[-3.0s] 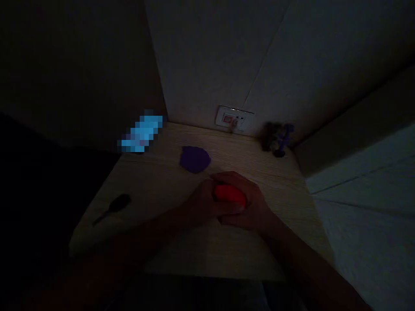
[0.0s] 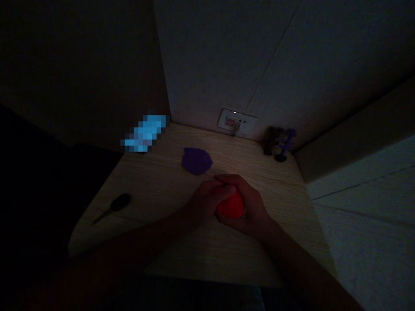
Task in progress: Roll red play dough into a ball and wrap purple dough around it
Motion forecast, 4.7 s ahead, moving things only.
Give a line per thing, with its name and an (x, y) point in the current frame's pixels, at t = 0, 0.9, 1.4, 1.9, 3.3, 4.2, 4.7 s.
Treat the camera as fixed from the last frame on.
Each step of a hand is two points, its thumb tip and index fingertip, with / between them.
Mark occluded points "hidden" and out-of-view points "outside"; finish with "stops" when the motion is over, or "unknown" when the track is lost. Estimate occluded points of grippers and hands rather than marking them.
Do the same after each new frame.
red play dough: (231, 203) (227, 202) (228, 200) (226, 196) (228, 195) (229, 199) (230, 200)
left hand: (237, 186)/(233, 197) (237, 194)/(232, 198) (238, 197)/(232, 199) (236, 181)/(232, 189) (242, 194)/(237, 197) (242, 202)/(238, 204) (240, 194)/(233, 202)
right hand: (215, 213)/(218, 180) (214, 208)/(217, 184) (213, 207)/(217, 184) (214, 201)/(221, 175) (215, 209)/(220, 177) (218, 217)/(218, 183) (214, 227)/(218, 184)

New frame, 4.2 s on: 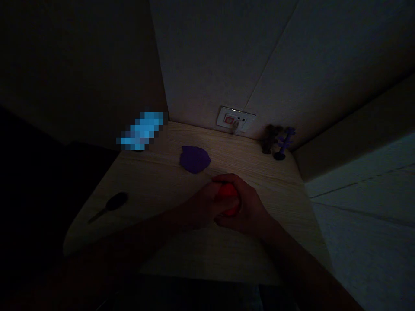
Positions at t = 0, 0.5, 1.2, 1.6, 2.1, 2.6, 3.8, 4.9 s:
red play dough: (228, 198) (228, 199) (226, 201) (225, 206) (225, 198) (230, 195) stops
left hand: (240, 201)/(236, 203) (239, 193)/(232, 201) (237, 196)/(234, 202) (237, 204)/(235, 208) (239, 200)/(234, 193) (234, 206)/(231, 198) (242, 204)/(231, 198) (237, 213)/(227, 205)
right hand: (216, 216)/(216, 182) (213, 226)/(216, 183) (214, 217)/(213, 181) (212, 227)/(211, 179) (217, 209)/(215, 181) stops

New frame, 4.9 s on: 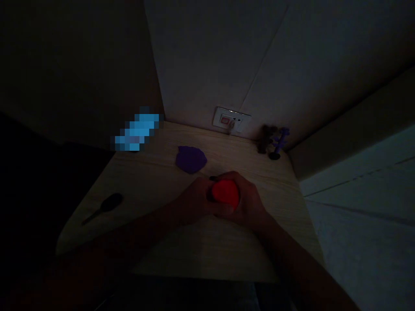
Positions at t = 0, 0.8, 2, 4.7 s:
red play dough: (225, 194) (224, 196) (219, 177) (225, 203)
left hand: (232, 212)/(223, 204) (234, 207)/(222, 203) (224, 179)/(222, 175) (233, 217)/(232, 201)
right hand: (213, 209)/(219, 183) (213, 214)/(214, 185) (226, 186)/(225, 179) (210, 228)/(205, 184)

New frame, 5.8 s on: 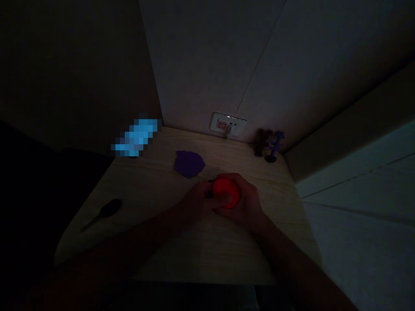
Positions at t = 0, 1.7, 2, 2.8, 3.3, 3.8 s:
red play dough: (226, 192) (228, 199) (223, 191) (222, 204) (221, 203) (222, 209)
right hand: (212, 208)/(217, 181) (213, 213)/(213, 186) (211, 207)/(218, 176) (206, 219)/(207, 186) (206, 219)/(207, 187) (206, 236)/(204, 185)

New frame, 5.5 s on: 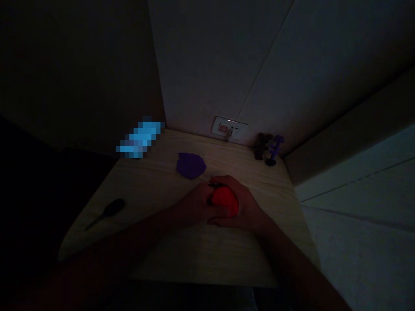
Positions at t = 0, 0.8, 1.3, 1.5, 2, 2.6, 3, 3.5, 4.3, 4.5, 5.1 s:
left hand: (233, 214)/(227, 211) (233, 211)/(224, 204) (232, 213)/(223, 208) (234, 213)/(228, 203) (232, 212)/(224, 208) (231, 190)/(229, 193) (230, 193)/(224, 202) (224, 186)/(221, 196) (230, 190)/(228, 199) (227, 186)/(226, 198) (225, 184)/(223, 197)
right hand: (210, 226)/(212, 184) (209, 223)/(216, 184) (211, 216)/(209, 190) (213, 209)/(215, 183) (213, 216)/(212, 186) (211, 206)/(220, 183) (211, 218)/(215, 184) (212, 212)/(212, 178) (211, 207)/(217, 186) (211, 204)/(217, 182) (211, 203)/(216, 179)

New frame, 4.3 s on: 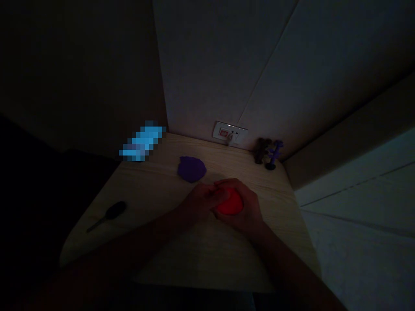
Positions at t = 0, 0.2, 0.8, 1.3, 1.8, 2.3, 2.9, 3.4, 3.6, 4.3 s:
red play dough: (229, 201) (227, 200) (227, 199) (222, 201) (220, 197) (212, 189) (222, 152) (216, 159) (216, 155) (220, 153)
left hand: (230, 194)/(228, 203) (227, 190)/(226, 202) (226, 188)/(223, 201) (224, 188)/(219, 201) (224, 182)/(223, 192) (225, 185)/(220, 182) (232, 155)/(228, 150) (225, 158)/(219, 160) (225, 155)/(219, 155) (229, 150)/(224, 154)
right hand: (211, 211)/(217, 190) (212, 208)/(217, 186) (211, 206)/(217, 183) (209, 209)/(212, 179) (209, 204)/(213, 177) (196, 208)/(198, 169) (212, 164)/(212, 139) (204, 173)/(206, 149) (203, 167)/(206, 141) (210, 160)/(215, 141)

